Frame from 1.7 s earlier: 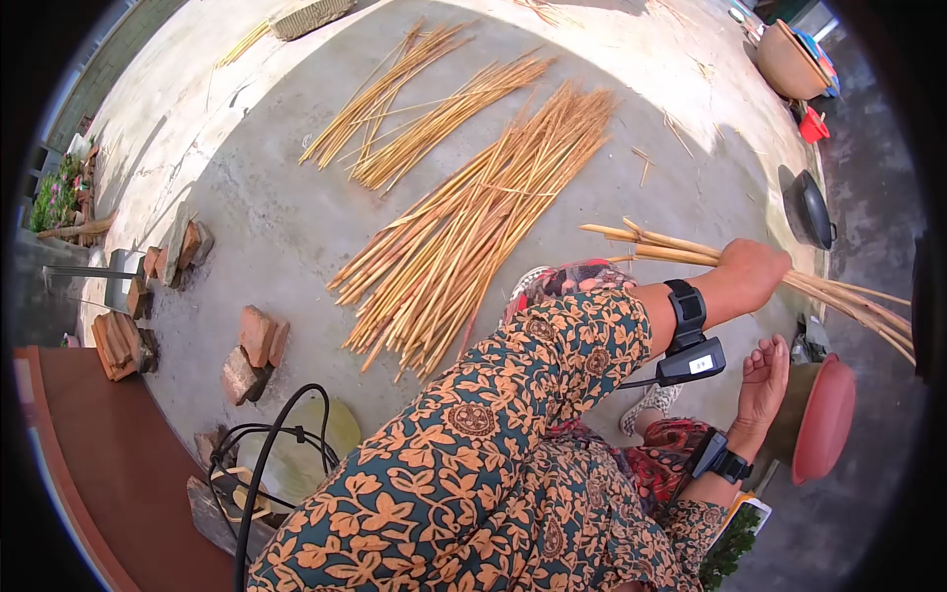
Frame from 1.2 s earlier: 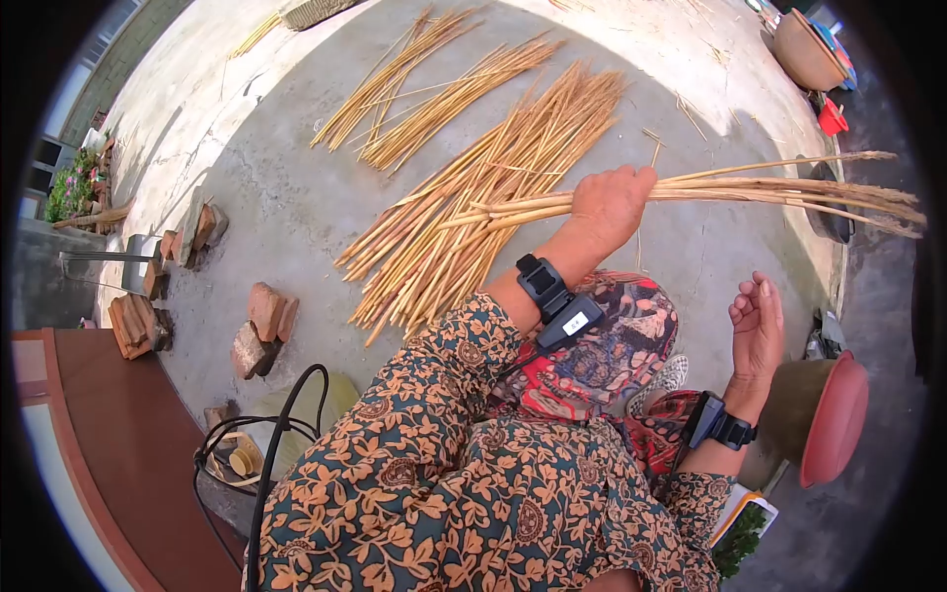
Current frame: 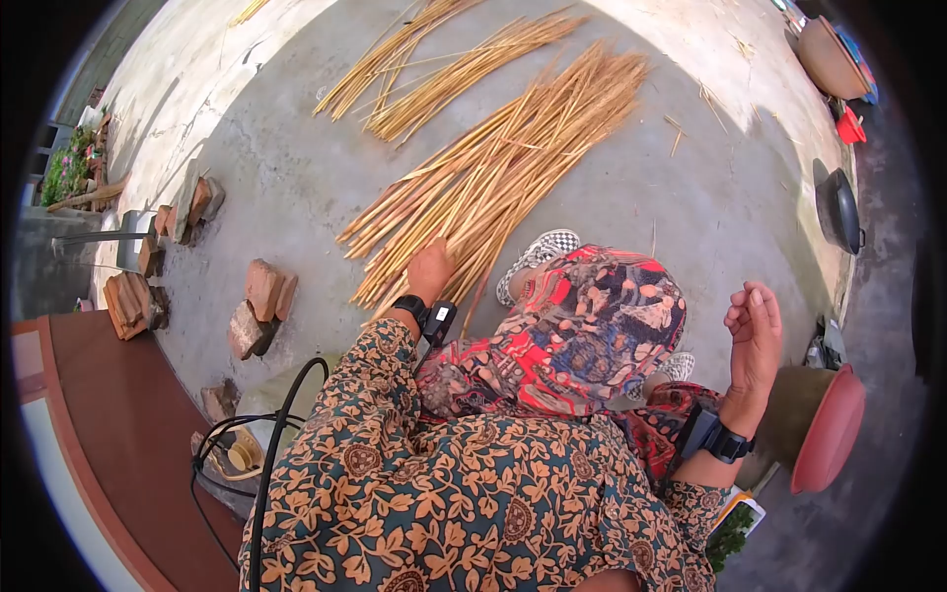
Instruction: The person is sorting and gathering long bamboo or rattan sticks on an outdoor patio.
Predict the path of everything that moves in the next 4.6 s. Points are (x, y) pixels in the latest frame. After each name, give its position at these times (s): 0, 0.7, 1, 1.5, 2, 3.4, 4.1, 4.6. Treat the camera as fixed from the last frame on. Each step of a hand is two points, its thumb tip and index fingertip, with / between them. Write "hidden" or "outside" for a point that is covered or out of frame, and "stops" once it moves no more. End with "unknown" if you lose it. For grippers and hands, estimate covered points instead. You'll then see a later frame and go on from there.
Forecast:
left hand: (448, 256)/(442, 251) (445, 243)/(431, 239) (441, 245)/(427, 241) (437, 244)/(420, 229) (465, 256)/(451, 216) (503, 222)/(509, 199) (481, 233)/(479, 202) (501, 233)/(499, 196)

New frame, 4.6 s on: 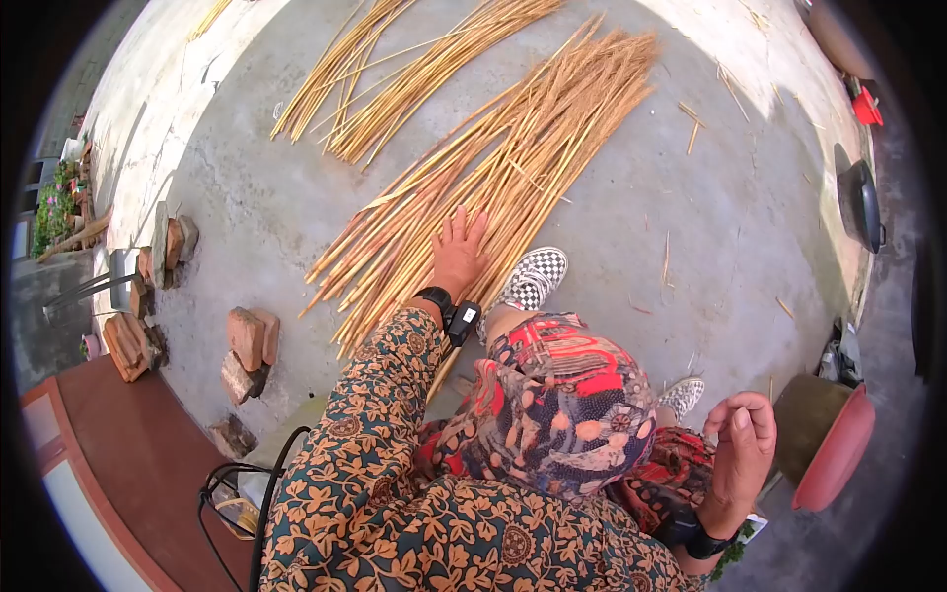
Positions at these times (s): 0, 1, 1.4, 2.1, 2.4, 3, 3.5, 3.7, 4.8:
large pile of dried stalks: (476, 185) (475, 190) (476, 189) (479, 191) (472, 186) (470, 176) (472, 172) (474, 172) (525, 153)
left hand: (484, 255)/(478, 214) (454, 250)/(465, 221) (449, 195)/(426, 171) (441, 206)/(444, 182) (443, 190)/(441, 165) (495, 242)/(499, 202) (494, 204)/(482, 167) (518, 225)/(512, 187) (547, 215)/(556, 200)
right hand: (740, 412)/(732, 403) (734, 411)/(725, 401) (733, 412)/(723, 405) (730, 413)/(722, 404) (729, 412)/(721, 406) (728, 419)/(721, 410) (723, 428)/(717, 420) (725, 430)/(719, 422) (771, 460)/(767, 452)

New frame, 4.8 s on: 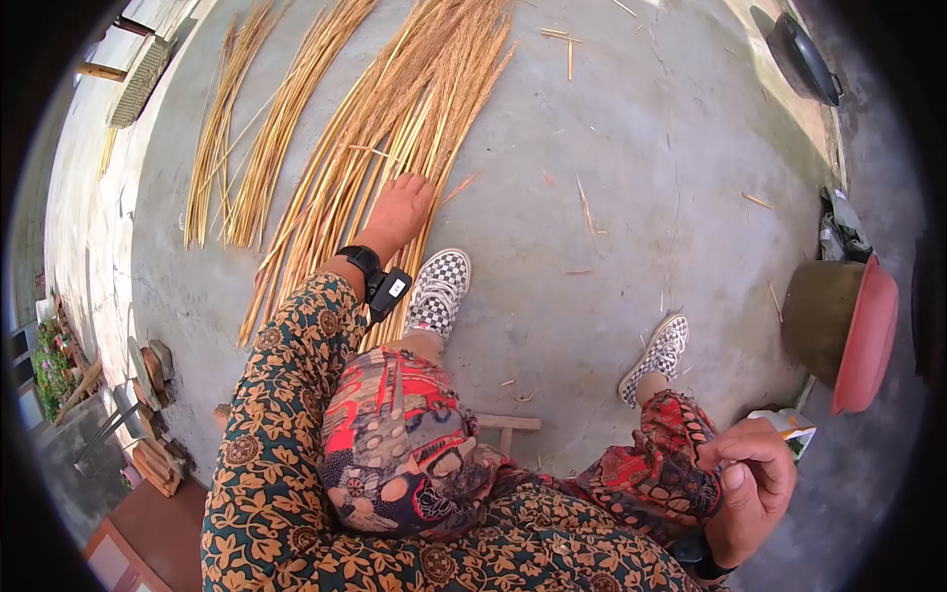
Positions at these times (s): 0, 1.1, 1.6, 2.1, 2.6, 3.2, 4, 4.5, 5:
large pile of dried stalks: (377, 160) (364, 186) (348, 218) (358, 207) (355, 213) (355, 213) (374, 216) (375, 216) (390, 214)
left hand: (423, 210)/(429, 190) (363, 355)/(360, 346) (368, 395)/(366, 384) (356, 416)/(355, 408) (359, 354)/(353, 336) (436, 241)/(416, 211) (356, 232)/(335, 210) (372, 235)/(355, 214) (318, 214)/(297, 207)
right hand: (729, 467)/(729, 448) (719, 478)/(727, 460) (705, 455)/(711, 436) (698, 442)/(706, 420) (638, 470)/(648, 444) (628, 451)/(633, 416) (607, 447)/(609, 414) (600, 439)/(599, 408) (611, 420)/(606, 390)

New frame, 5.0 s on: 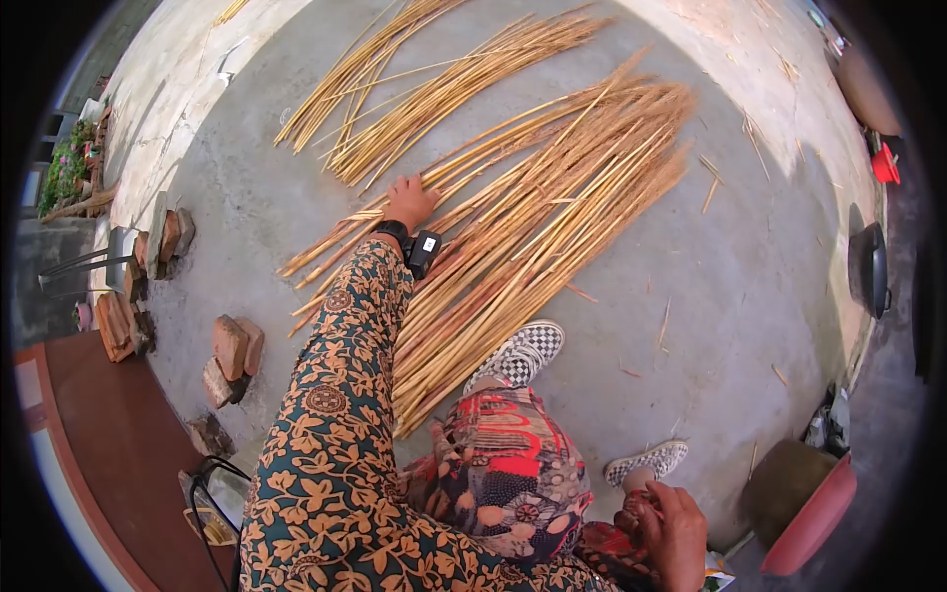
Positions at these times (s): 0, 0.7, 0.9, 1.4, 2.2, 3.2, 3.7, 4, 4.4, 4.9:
large pile of dried stalks: (500, 234) (522, 235) (517, 230) (521, 221) (528, 220) (513, 223) (510, 219) (512, 227) (523, 223) (523, 223)
left hand: (435, 194)/(416, 174) (484, 240)/(490, 215) (468, 217)/(472, 195) (522, 223)/(512, 200) (547, 263)/(547, 229) (528, 248)/(528, 223) (534, 288)/(544, 266) (457, 195)/(455, 181) (441, 200)/(440, 199) (444, 202)/(442, 198)

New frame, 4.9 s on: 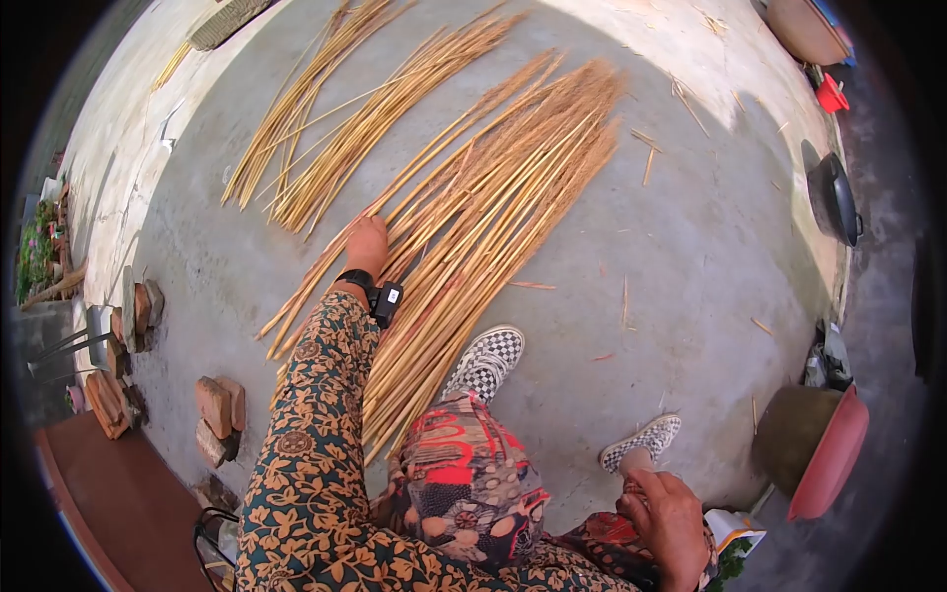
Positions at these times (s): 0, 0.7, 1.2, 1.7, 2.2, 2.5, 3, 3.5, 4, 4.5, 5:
pair of long dried stalks: hidden (418, 180) (387, 177) (464, 156) (498, 189) (490, 195) outside (750, 253) (667, 186) (756, 336) (755, 339)
left hand: (377, 232)/(375, 229) (377, 246)/(369, 244) (363, 249)/(356, 252) (415, 259)/(406, 261) (441, 265)/(434, 263) (424, 269)/(417, 263) (373, 28)/outside (807, 205)/(779, 125) (694, 109)/(637, 48) (676, 97)/(635, 56) (727, 140)/(717, 125)
right hand: (630, 502)/(639, 477) (635, 504)/(645, 478) (634, 505)/(645, 478) (633, 507)/(641, 479) (635, 508)/(643, 480) (635, 518)/(645, 494) (651, 530)/(662, 510) (681, 528)/(689, 503) (681, 545)/(685, 518) (695, 540)/(696, 517) (708, 522)/(713, 504)

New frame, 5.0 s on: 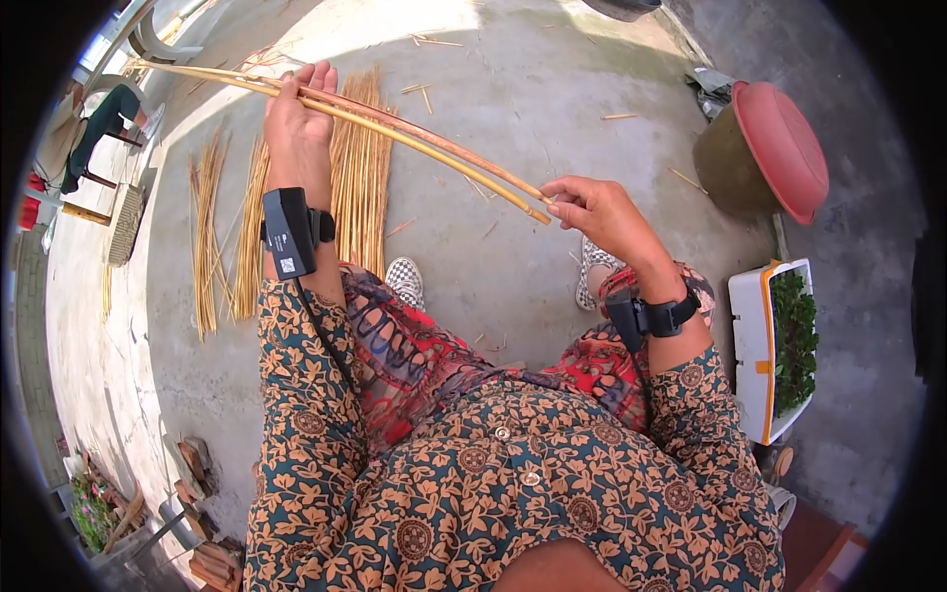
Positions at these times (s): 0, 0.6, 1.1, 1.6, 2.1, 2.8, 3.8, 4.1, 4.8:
pair of long dried stalks: (334, 105) (337, 110) (317, 79) (312, 101) (348, 129) (381, 155) (414, 147) (402, 143) (435, 126)
left hand: (287, 79)/(294, 75) (295, 81)/(302, 77) (326, 68)/(332, 63) (286, 85)/(296, 86) (244, 124)/(251, 120) (215, 155)/(219, 140) (218, 169)/(228, 158) (229, 164)/(238, 155) (311, 126)/(321, 125)
right hand: (555, 208)/(549, 196) (547, 220)/(542, 214) (533, 234)/(541, 238) (624, 218)/(630, 211) (709, 227)/(708, 218) (692, 237)/(689, 226) (747, 189)/(745, 187) (750, 184)/(749, 182) (747, 181)/(745, 180)

